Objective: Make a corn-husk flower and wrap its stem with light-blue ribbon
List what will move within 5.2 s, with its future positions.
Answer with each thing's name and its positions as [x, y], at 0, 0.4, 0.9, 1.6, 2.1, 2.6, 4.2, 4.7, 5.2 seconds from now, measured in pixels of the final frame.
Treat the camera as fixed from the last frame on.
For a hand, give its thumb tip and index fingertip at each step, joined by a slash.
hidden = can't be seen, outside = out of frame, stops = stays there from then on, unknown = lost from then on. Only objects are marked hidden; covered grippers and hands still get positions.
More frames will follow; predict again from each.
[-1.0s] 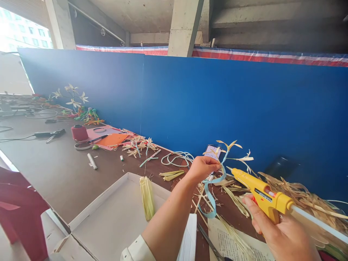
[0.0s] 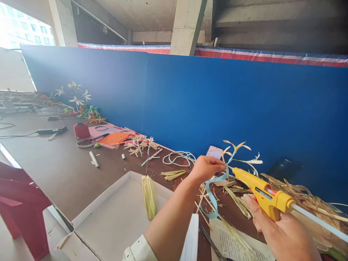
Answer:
yellow hot glue gun: [264, 194] [264, 195] [263, 195] [262, 197] [263, 195] [263, 197] hidden [280, 210] [271, 204]
left hand: [226, 167]/[226, 165] [226, 167]/[226, 165] [227, 168]/[227, 166] [225, 167]/[226, 165] [226, 167]/[226, 166] [226, 167]/[226, 166] [224, 167]/[224, 166] [231, 169]/[230, 168] [234, 170]/[232, 169]
right hand: [250, 197]/[251, 200] [248, 198]/[250, 198] [250, 197]/[251, 195] [246, 199]/[250, 199] [248, 200]/[250, 192] [248, 200]/[249, 195] unknown

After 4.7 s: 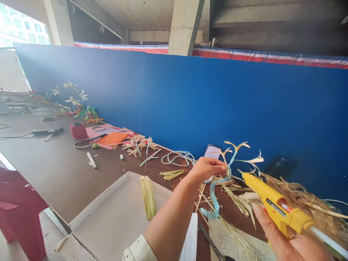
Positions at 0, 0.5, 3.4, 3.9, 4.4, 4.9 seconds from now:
yellow hot glue gun: [276, 207] [267, 201] hidden hidden [248, 239] [248, 239]
right hand: [255, 208]/[260, 209] [248, 204]/[254, 203] unknown

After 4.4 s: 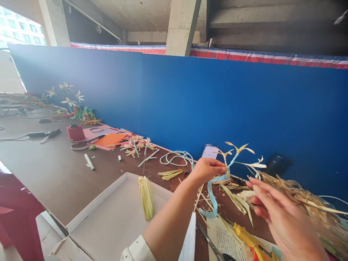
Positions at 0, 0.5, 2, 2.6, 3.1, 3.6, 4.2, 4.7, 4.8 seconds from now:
corn-husk flower sprig: [237, 155] [237, 157] [241, 159] [240, 160] [243, 159] [242, 158] [245, 158] stops
light-blue ribbon: [212, 195] [211, 195] [220, 197] [226, 199] [223, 200] [221, 204] [221, 208] [223, 203] [223, 203]
right hand: [254, 187]/[252, 180] [227, 171]/[229, 167] [235, 175]/[229, 171] [231, 176]/[231, 173] unknown

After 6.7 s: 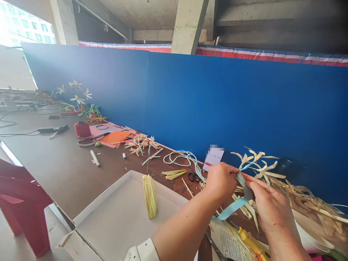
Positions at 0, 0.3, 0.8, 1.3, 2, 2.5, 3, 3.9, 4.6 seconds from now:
corn-husk flower sprig: [254, 162] [257, 164] [252, 167] [252, 170] [252, 169] [232, 157] [227, 157] [248, 160] [235, 158]
light-blue ribbon: [240, 202] [242, 204] [242, 209] [231, 204] [230, 205] [232, 205] [233, 207] [215, 171] [214, 209]
left hand: [236, 173]/[240, 171] [236, 178]/[245, 175] [244, 181]/[242, 181] [236, 181]/[239, 179] [239, 182]/[240, 179] [232, 178]/[235, 173] [235, 181]/[230, 170] [205, 173]/[200, 165] [238, 172]/[231, 172]

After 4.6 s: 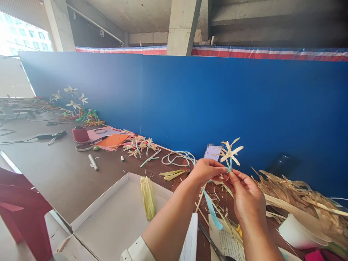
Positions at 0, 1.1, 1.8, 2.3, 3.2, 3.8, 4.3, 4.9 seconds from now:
corn-husk flower sprig: [230, 156] [237, 158] [236, 157] [225, 158] [250, 163] [241, 159] stops
light-blue ribbon: [211, 207] [209, 205] [221, 203] [220, 201] [217, 202] [217, 197] stops
left hand: [233, 170]/[227, 169] [232, 172]/[230, 169] [233, 173]/[229, 172] [235, 174]/[229, 174] [240, 180]/[236, 175] [232, 172]/[229, 171] [232, 173]/[230, 172] [229, 171]/[225, 172]
right hand: [230, 172]/[232, 169] [231, 178]/[231, 174] [232, 176]/[234, 173] [234, 175]/[233, 174] [237, 181]/[237, 181] [232, 175]/[232, 173] [231, 175]/[233, 171] [233, 177]/[234, 175]

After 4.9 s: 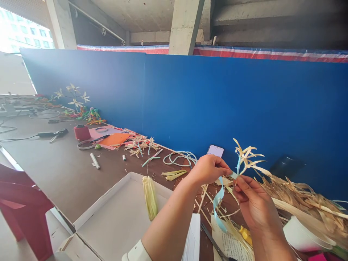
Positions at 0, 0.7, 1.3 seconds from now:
right hand: [238, 179]/[238, 177] [239, 180]/[240, 181] [238, 182]/[240, 186]

